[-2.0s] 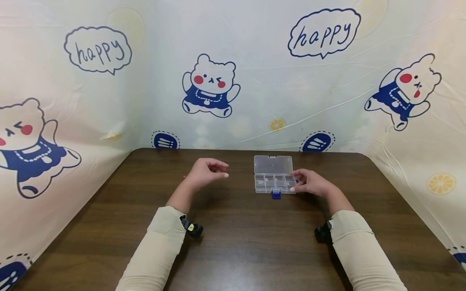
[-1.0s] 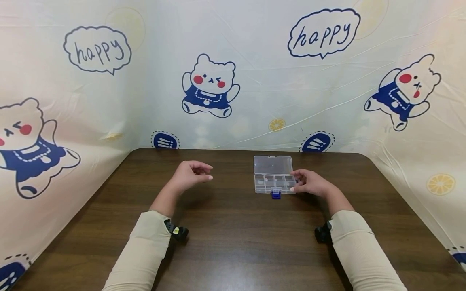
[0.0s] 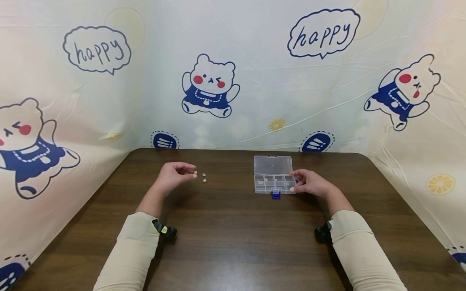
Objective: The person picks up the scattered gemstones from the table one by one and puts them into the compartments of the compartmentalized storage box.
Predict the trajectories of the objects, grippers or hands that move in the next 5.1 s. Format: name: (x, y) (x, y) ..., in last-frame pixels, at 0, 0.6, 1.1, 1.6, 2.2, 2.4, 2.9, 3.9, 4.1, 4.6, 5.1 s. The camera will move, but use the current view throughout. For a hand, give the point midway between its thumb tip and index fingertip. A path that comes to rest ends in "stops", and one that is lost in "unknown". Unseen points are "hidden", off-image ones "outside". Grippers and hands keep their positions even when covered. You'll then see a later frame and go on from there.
left hand: (189, 173) (181, 171) (176, 173) (176, 175) (177, 178) (178, 178) (178, 178) (179, 178) (180, 177) (183, 175) (188, 173)

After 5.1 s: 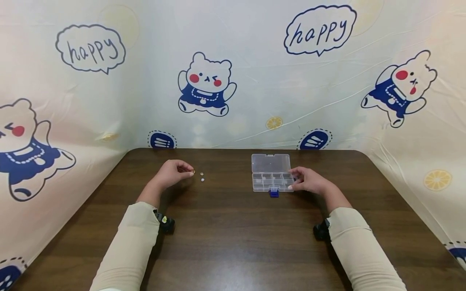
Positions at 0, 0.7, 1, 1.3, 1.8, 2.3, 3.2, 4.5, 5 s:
left hand: (185, 173) (192, 172) (196, 173) (199, 174) (206, 175) (213, 175) (226, 177) (246, 178) (250, 179)

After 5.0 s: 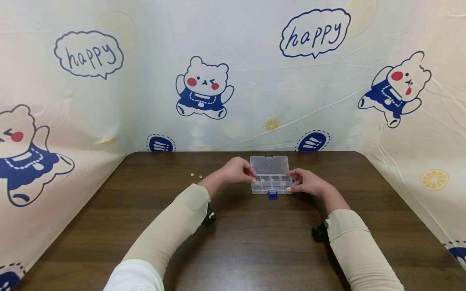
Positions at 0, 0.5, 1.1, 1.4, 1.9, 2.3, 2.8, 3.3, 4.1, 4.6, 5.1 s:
left hand: (249, 181) (250, 183) (250, 184) (249, 182) (242, 179) (238, 178) (231, 175) (222, 174) (207, 173) (196, 173) (186, 172)

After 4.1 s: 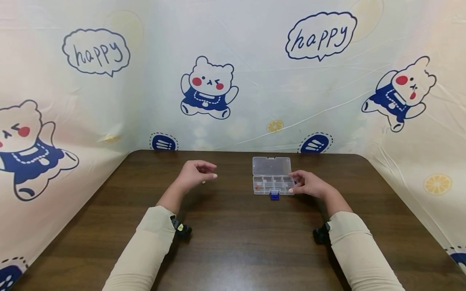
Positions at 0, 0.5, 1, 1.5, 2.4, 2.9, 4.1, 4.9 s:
left hand: (210, 172) (200, 172) (189, 171) (186, 170) (188, 175) (188, 177) (189, 178) (191, 174)

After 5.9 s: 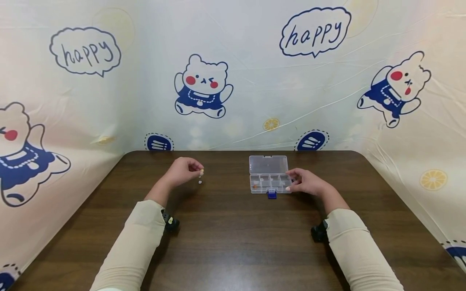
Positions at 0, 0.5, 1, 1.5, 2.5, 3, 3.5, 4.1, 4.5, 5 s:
small pale yellow gemstone: (202, 171) (207, 170) (213, 172) (220, 173) (239, 177) (248, 175) (254, 173) (260, 171) (264, 175) (265, 179)
left hand: (195, 173) (200, 173) (207, 174) (214, 176) (232, 180) (241, 179) (246, 176) (253, 173) (257, 177) (258, 182)

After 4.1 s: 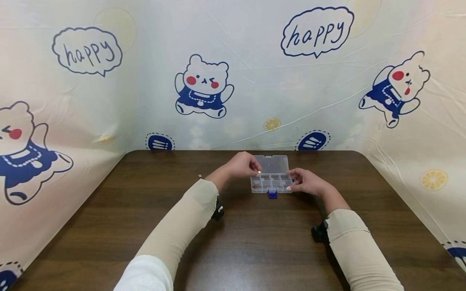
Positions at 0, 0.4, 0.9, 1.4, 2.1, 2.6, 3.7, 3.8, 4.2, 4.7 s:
small pale yellow gemstone: (260, 172) (263, 176) (265, 181) (264, 180) hidden hidden hidden hidden hidden hidden
left hand: (252, 175) (256, 179) (258, 184) (257, 183) (256, 183) (253, 184) (236, 181) (234, 181) (227, 180) (216, 179)

